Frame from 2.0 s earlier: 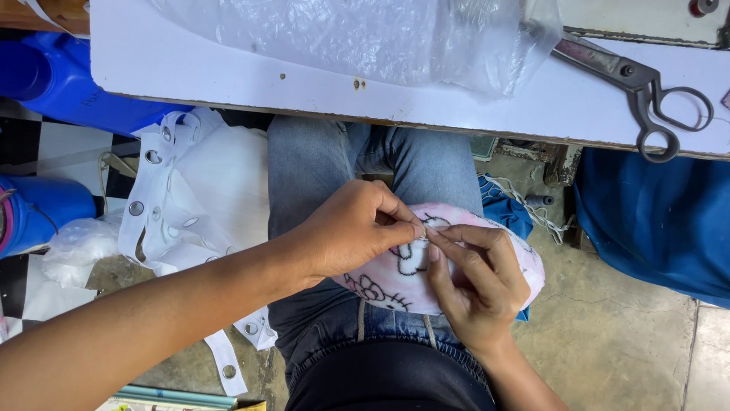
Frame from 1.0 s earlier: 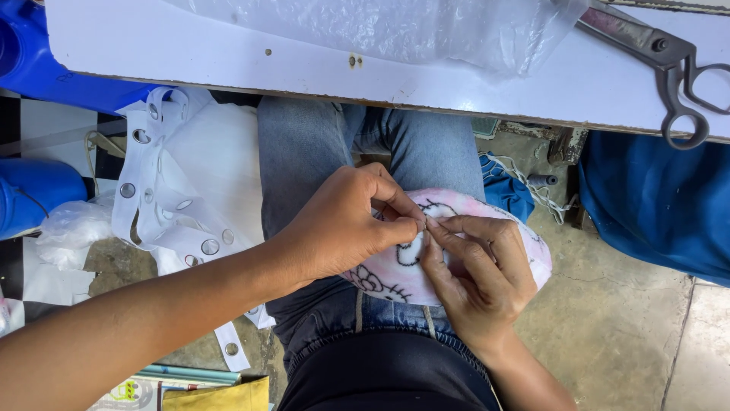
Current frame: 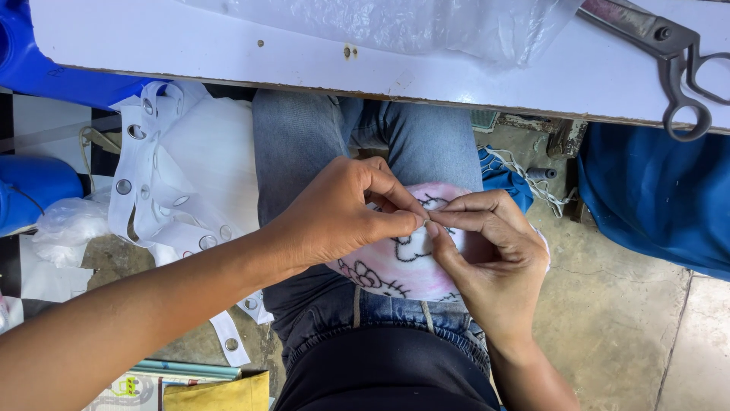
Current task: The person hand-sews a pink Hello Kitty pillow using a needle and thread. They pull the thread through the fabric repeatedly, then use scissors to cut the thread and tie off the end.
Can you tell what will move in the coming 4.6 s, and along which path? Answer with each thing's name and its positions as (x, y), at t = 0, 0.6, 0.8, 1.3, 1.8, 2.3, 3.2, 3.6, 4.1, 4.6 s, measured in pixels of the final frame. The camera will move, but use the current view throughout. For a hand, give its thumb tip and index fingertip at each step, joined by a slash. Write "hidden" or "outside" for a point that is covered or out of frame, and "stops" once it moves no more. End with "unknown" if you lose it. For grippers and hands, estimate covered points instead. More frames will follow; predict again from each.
needle with white thread: (427, 219) (431, 214) (430, 213) (433, 218) (436, 220) (430, 217) (428, 218) (427, 222) (435, 216) (460, 200)
left hand: (419, 222)/(430, 221) (421, 215)/(426, 212) (416, 219)/(426, 214) (426, 222)/(425, 221) (418, 224)/(426, 221) (422, 225)/(426, 222) (419, 224)/(426, 219) (423, 221)/(427, 215) (435, 212)/(439, 208) (435, 206)/(443, 189)
right hand: (429, 223)/(433, 215) (428, 228)/(443, 217) (427, 224)/(440, 213) (438, 219)/(443, 220) (448, 222)/(454, 225) (436, 238)/(446, 216) (445, 228)/(439, 217) (430, 236)/(437, 223) (433, 232)/(438, 222) (454, 210)/(459, 214)

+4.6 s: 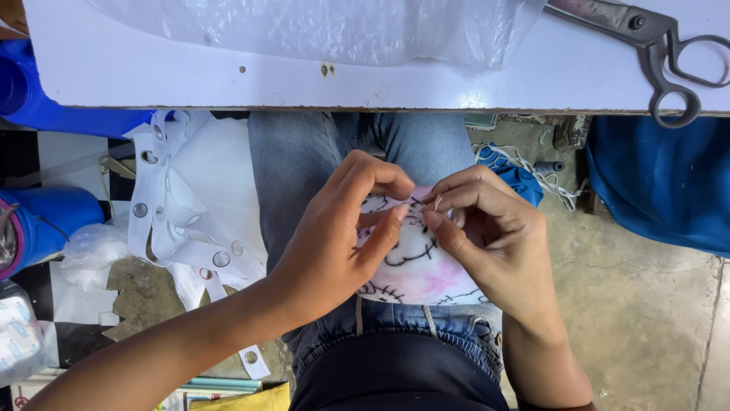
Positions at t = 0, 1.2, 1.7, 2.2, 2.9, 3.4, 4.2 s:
needle with white thread: (431, 204) (415, 211) (407, 231) stops
left hand: (405, 213)/(411, 195) (401, 210)/(396, 215) (399, 229)/(403, 237) (394, 232)/(399, 241) (397, 232)/(403, 240) (398, 242)/(409, 233) (399, 239)/(408, 229)
right hand: (429, 215)/(434, 218) (421, 222)/(425, 222) (412, 241)/(416, 232) (414, 244)/(411, 233) (407, 238)/(412, 236) (409, 235)/(416, 235) (411, 231)/(417, 232)

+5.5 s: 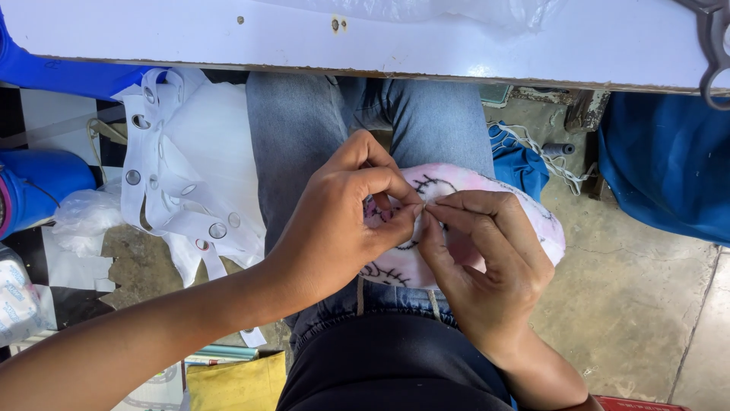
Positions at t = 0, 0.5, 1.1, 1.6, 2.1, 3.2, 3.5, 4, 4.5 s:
large metal scissors: (711, 16) (711, 16) (711, 16) (711, 16) (711, 16) (711, 16) (711, 16) (700, 1) (677, 207)
needle with white thread: (424, 205) (431, 207) (436, 211) (434, 210) (428, 208) (440, 199) (433, 188) (429, 153) (433, 153)
left hand: (417, 209)/(417, 208) (416, 212)/(419, 210) (424, 215)/(425, 211) (426, 218)/(424, 211) (421, 214)/(420, 210) (433, 205)/(434, 203) (424, 193)/(428, 196) (418, 159)/(422, 158) (419, 161)/(427, 156)
right hand: (427, 213)/(435, 212) (443, 212)/(446, 214) (444, 214)/(447, 206) (437, 212)/(445, 214) (436, 224)/(435, 209) (428, 221)/(433, 213) (541, 180)/(523, 171) (727, 97)/outside (655, 296)/(692, 200)

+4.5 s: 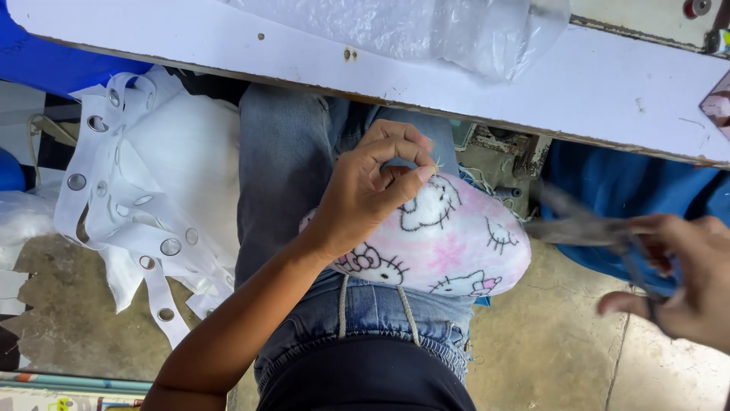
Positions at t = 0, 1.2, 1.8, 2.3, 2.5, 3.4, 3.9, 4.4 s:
pink Hello Kitty pillow: (419, 234) (419, 234) (436, 226) (435, 228) (422, 233) (368, 238) (371, 224) (369, 233)
large metal scissors: (616, 234) (498, 219) (630, 93) (631, 40) stops
needle with white thread: (437, 167) (439, 200) hidden hidden hidden hidden hidden hidden
left hand: (426, 172)/(431, 170) (434, 201)/(433, 208) (432, 238)/(422, 155) (388, 192)/(390, 165) (342, 176)/(333, 169) (370, 275)/(369, 234) (377, 221)/(375, 200) (338, 143)/(337, 137)
right hand: (602, 310)/(626, 230) (581, 257)/(535, 212) (611, 150)/(675, 140) (648, 119)/(662, 77) (512, 313)/(516, 169) (378, 261)/(385, 234) (381, 212)/(385, 196) (382, 156)/(394, 158)

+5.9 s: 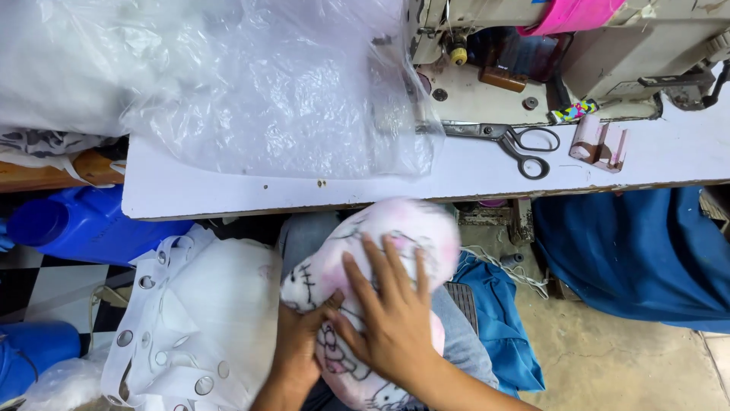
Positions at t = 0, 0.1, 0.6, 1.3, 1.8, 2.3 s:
pink Hello Kitty pillow: (371, 297) (355, 312) (343, 309) (364, 311) (343, 316) (354, 286)
left hand: (339, 296)/(329, 267) (323, 309)/(308, 291) (283, 332)/(274, 298) (323, 333)/(312, 315) (321, 347)/(293, 308) (359, 290)/(344, 254)
right hand: (331, 309)/(347, 262) (319, 308)/(333, 292) (306, 323)/(309, 268) (355, 254)/(375, 225) (325, 310)/(338, 258) (359, 279)/(359, 241)

